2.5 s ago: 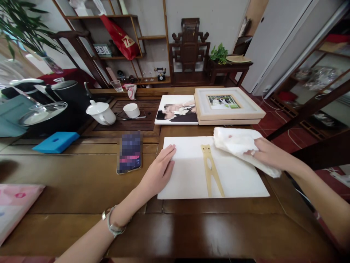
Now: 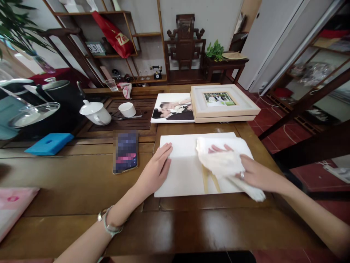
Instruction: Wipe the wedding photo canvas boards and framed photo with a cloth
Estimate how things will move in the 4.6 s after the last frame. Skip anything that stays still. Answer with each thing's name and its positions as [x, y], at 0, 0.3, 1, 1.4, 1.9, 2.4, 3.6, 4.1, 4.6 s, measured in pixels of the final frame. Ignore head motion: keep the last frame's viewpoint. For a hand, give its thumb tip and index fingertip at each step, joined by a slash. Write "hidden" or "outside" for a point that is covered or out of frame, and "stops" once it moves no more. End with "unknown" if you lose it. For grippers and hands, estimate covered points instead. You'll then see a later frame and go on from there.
white cloth: [225, 161] [232, 200] [208, 182] [194, 148] [188, 184] [189, 208] [244, 149] [232, 142] [252, 181]
right hand: [226, 173]/[210, 159] [247, 225]/[217, 193] [223, 203]/[193, 175] [194, 164]/[184, 145] [180, 203]/[174, 174] [180, 223]/[172, 197] [253, 157]/[258, 161] [236, 139]/[237, 141] [260, 179]/[250, 177]

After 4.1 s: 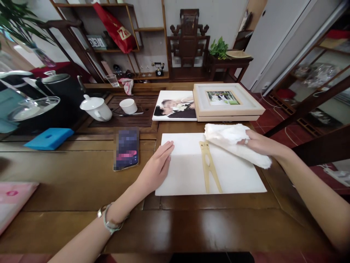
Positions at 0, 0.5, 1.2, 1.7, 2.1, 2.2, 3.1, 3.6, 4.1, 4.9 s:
white cloth: [234, 142] [254, 181] [236, 188] [219, 150] [227, 195] [218, 161] [197, 147] [195, 185] [192, 207] [180, 139]
right hand: [238, 139]/[239, 141] [261, 179]/[251, 177] [247, 211]/[217, 184] [224, 164]/[203, 148] [245, 210]/[210, 183] [226, 171]/[201, 157] [192, 164]/[184, 141] [184, 205]/[177, 176] [178, 225]/[167, 202] [176, 135]/[177, 137]

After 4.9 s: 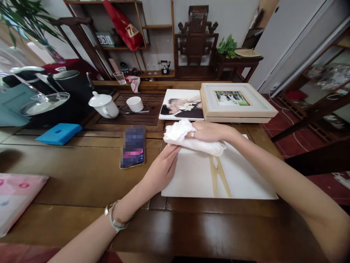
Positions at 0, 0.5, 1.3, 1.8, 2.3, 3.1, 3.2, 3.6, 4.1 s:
white cloth: [189, 139] [206, 150] [241, 172] [244, 184] [233, 148] [236, 147] [236, 151] [244, 182] [224, 169]

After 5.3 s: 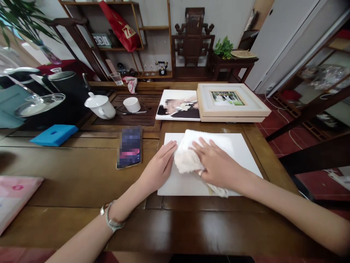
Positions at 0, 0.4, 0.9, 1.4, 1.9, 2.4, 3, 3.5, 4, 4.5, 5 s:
white cloth: [200, 154] [191, 206] [193, 142] [212, 139] [258, 190] [230, 150] [232, 151] [232, 188] [218, 142] [212, 164] [200, 205]
right hand: [197, 172]/[190, 151] [180, 224]/[171, 198] [186, 134]/[197, 142] [209, 132]/[216, 138] [260, 187]/[268, 195] [228, 156]/[214, 143] [230, 156]/[223, 153] [239, 207]/[216, 183] [216, 151]/[203, 138] [218, 180]/[198, 161] [187, 240]/[176, 197]

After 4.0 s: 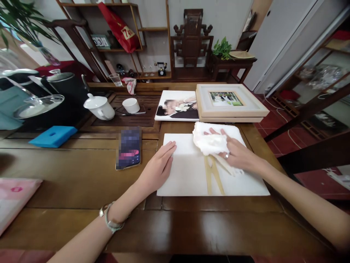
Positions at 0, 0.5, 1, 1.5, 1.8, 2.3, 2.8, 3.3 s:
white cloth: [216, 142] [211, 164] [199, 205] [193, 204] [200, 160] [179, 139] [228, 148] [229, 165]
right hand: [214, 151]/[201, 139] [216, 180]/[197, 162] [186, 240]/[175, 198] [179, 220]/[172, 193] [196, 170]/[190, 160] [175, 136]/[183, 141] [230, 154]/[226, 153] [231, 176]/[216, 151]

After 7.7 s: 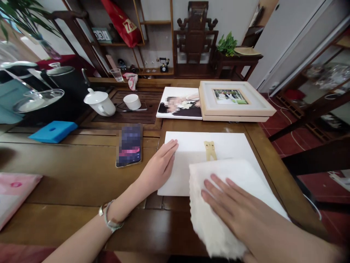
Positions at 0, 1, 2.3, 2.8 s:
white cloth: [230, 202] [201, 167] [220, 140] [221, 140]
right hand: [246, 236]/[201, 194] [198, 186]/[188, 159] [224, 143]/[211, 135] [222, 145]/[210, 137]

